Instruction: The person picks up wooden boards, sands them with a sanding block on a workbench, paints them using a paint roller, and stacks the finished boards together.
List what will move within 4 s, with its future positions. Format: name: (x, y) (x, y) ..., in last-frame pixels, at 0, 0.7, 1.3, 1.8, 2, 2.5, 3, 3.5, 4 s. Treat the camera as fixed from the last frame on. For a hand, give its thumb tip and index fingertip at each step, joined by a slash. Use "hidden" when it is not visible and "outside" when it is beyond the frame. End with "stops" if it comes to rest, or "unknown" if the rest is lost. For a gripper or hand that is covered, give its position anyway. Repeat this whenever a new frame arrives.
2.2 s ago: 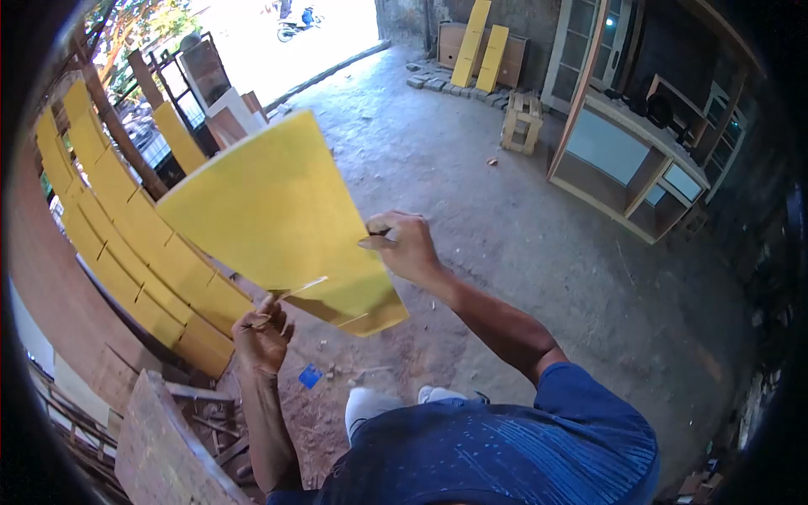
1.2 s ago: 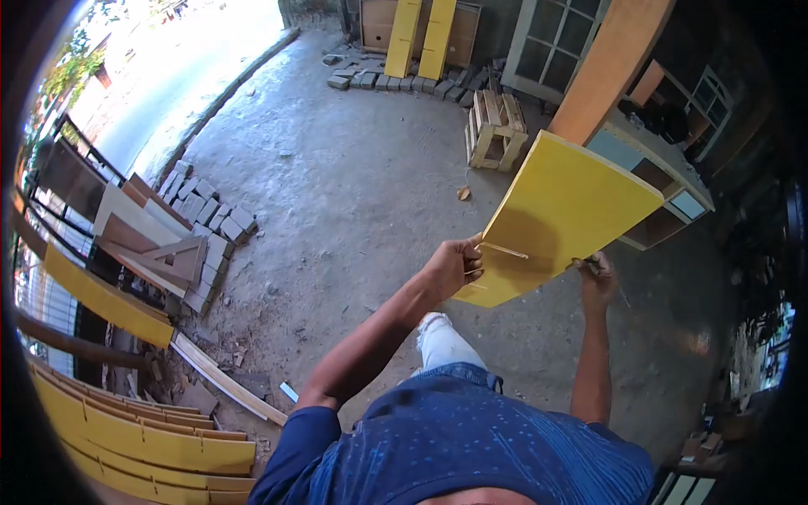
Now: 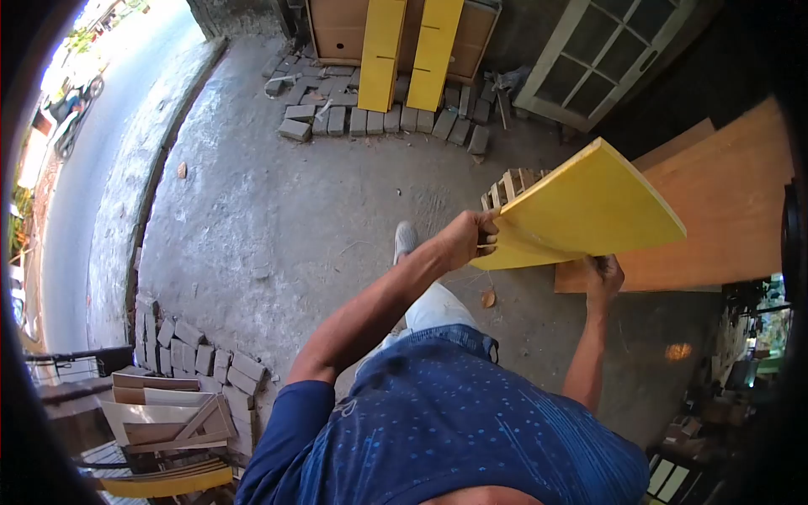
short yellow slotted board: (574, 217) (404, 19) outside outside (332, 1) stops
left hand: (495, 230)/(510, 212) (354, 31)/(366, 31) outside (309, 2)/(310, 2) (311, 8)/(313, 8) (314, 4)/(316, 5) outside/(312, 1) (313, 5)/(314, 6) (318, 3)/(317, 4)
right hand: (590, 255)/(594, 252) (427, 31)/(433, 35) outside outside (344, 3)/(348, 2) stops

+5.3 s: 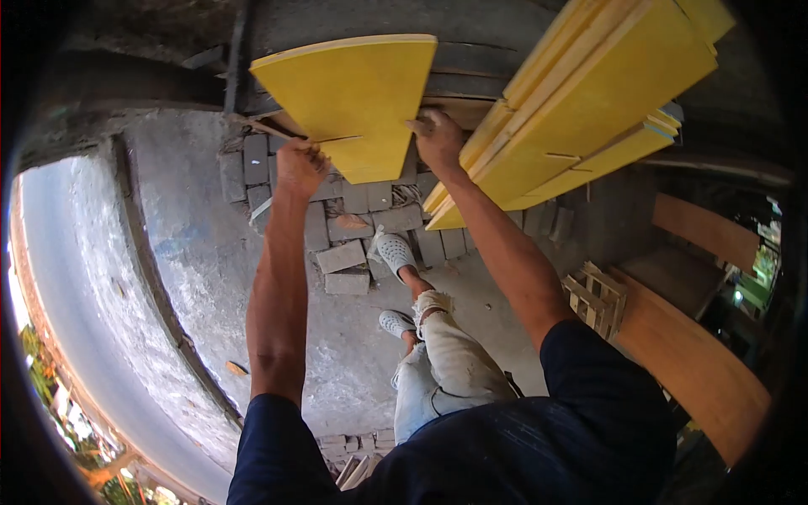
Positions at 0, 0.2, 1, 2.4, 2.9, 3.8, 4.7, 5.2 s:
short yellow slotted board: (357, 109) (343, 108) (324, 119) (355, 121) stops
long yellow slotted board: (587, 116) (587, 116) (587, 116) (587, 116) (582, 110) (575, 113) (635, 235) (550, 270)
left hand: (307, 140)/(307, 145) (306, 165)/(314, 162) (213, 122)/(230, 112) (289, 119)/(273, 96) (577, 133)/(561, 100) (579, 133)/(570, 105) (560, 318)/(559, 307) (409, 499)/(431, 409)
right hand: (409, 122)/(418, 115) (433, 145)/(446, 129) (378, 105)/(390, 86) (422, 81)/(427, 95) (665, 143)/(651, 127) (670, 149)/(639, 127) (652, 272)/(645, 257) (639, 317)/(631, 293)

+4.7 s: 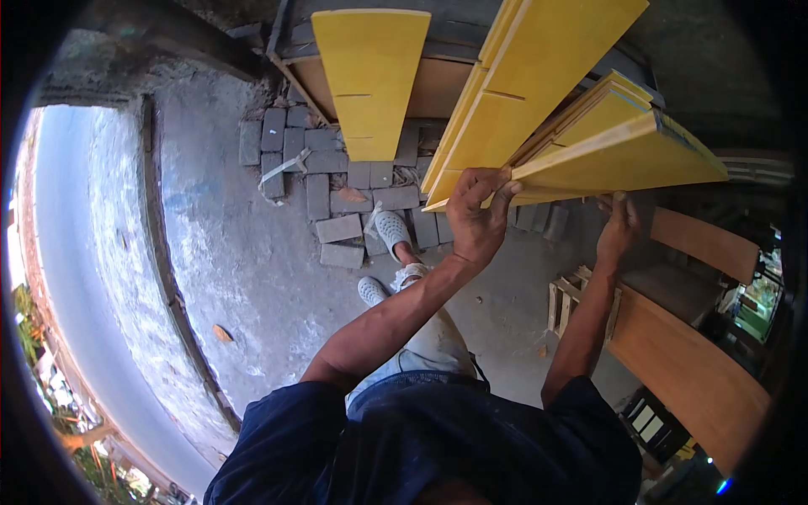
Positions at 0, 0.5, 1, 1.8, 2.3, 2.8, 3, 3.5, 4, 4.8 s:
long yellow slotted board: (600, 164) (492, 135) (391, 98) (382, 62) (379, 38) outside outside outside (368, 24) (368, 24)
left hand: (512, 185)/(507, 166) (326, 228)/(371, 161) (256, 137)/(296, 109) (263, 70)/(288, 60) (270, 24)/(294, 14) (277, 2)/outside outside outside (259, 192)/(250, 199) (347, 439)/(344, 432)
right hand: (620, 193)/(613, 186) (582, 160)/(573, 151) (480, 85)/(479, 81) (456, 42)/(458, 46) (446, 9)/(446, 16) outside/(452, 17) outside/(455, 4) outside (457, 164)/(448, 148) (457, 262)/(464, 230)

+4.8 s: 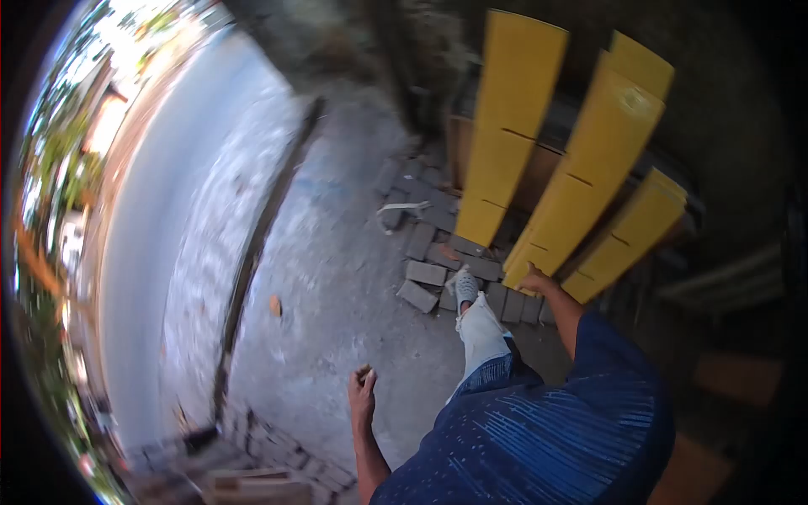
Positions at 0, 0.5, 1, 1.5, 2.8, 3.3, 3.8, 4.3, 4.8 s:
left hand: (371, 375)/(369, 372) outside outside outside outside outside outside unknown
right hand: (521, 286)/(532, 265) (395, 424)/(402, 414) (339, 485)/(337, 479) outside outside outside outside outside outside

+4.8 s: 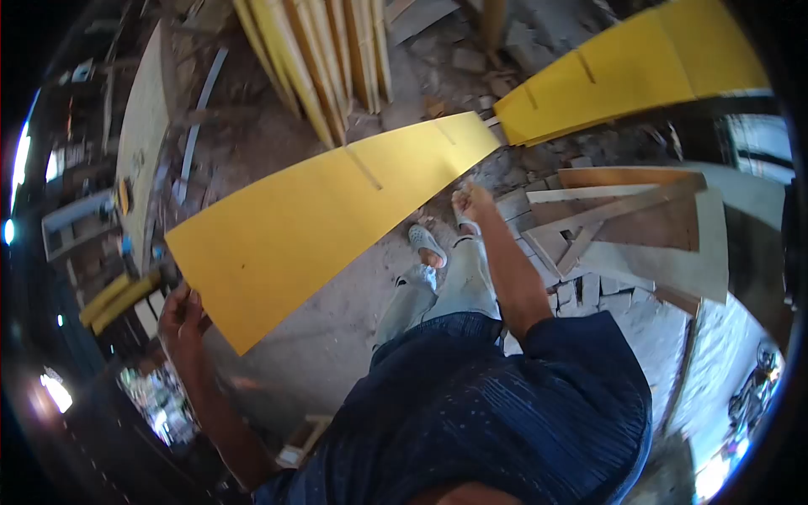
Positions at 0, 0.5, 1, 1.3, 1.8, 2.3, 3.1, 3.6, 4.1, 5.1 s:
long yellow slotted board: (331, 212) (356, 239) (310, 320) (289, 338) (236, 308) (174, 288) (145, 239) (148, 226) (170, 218) (170, 230)
small sanding block: hidden hidden (140, 158) (140, 158) (140, 158) (140, 158) (140, 158) (140, 158) (140, 158) (134, 191)
left hand: (191, 292)/(194, 283) (223, 329)/(218, 320) (229, 445)/(223, 441) (233, 452)/(231, 447) (204, 409)/(205, 408) (166, 378)/(166, 377) (115, 317)/(116, 316) (106, 288)/(109, 287) (107, 274)/(112, 275) (104, 268)/(110, 269)
right hand: (471, 174)/(462, 185) (446, 188)/(442, 191) (346, 287)/(344, 289) (294, 310)/(294, 312) (219, 288)/(219, 290) (154, 271)/(155, 274) (130, 250)/(131, 249) (124, 245)/(126, 245) (139, 178)/(137, 172) (132, 199)/(133, 195)

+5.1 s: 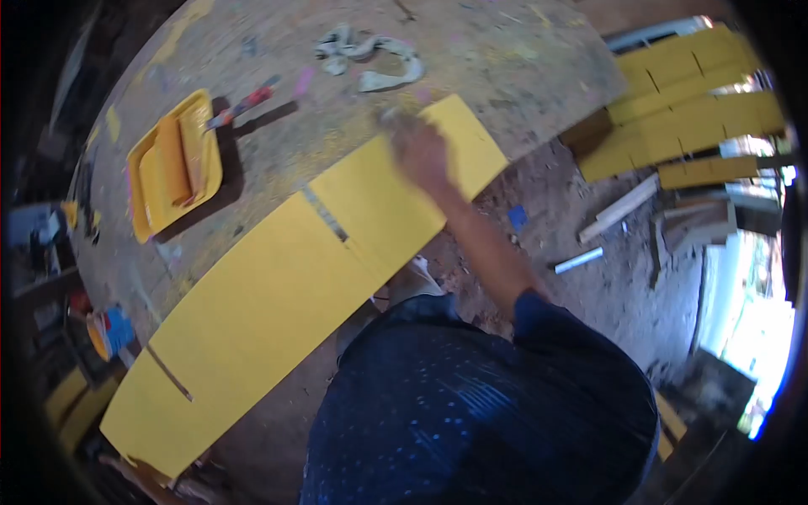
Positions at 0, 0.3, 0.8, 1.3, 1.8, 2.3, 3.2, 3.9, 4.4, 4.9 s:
long yellow slotted board: (271, 290) (266, 278) (270, 292) (272, 297) (212, 330) (182, 384) (231, 306) (279, 251) (281, 259) (297, 277)
small sanding block: (396, 124) (371, 155) (466, 101) (449, 106) (317, 186) (216, 291) (157, 420) (415, 222) (301, 297) (463, 59)
left hand: (100, 435)/(116, 430) (98, 424)/(114, 422) (99, 448)/(111, 444) (108, 453)/(127, 441) (105, 425)/(126, 412) (124, 432)/(141, 407) (113, 418)/(136, 399) (115, 401)/(134, 389) (110, 410)/(135, 401) (113, 427)/(134, 419)
right hand: (395, 143)/(396, 131) (410, 154)/(406, 143) (467, 111)/(466, 94) (437, 123)/(442, 115) (290, 215)/(294, 189) (207, 314)/(191, 292) (172, 437)/(155, 429) (416, 255)/(403, 233) (334, 310)/(319, 291) (465, 65)/(470, 46)

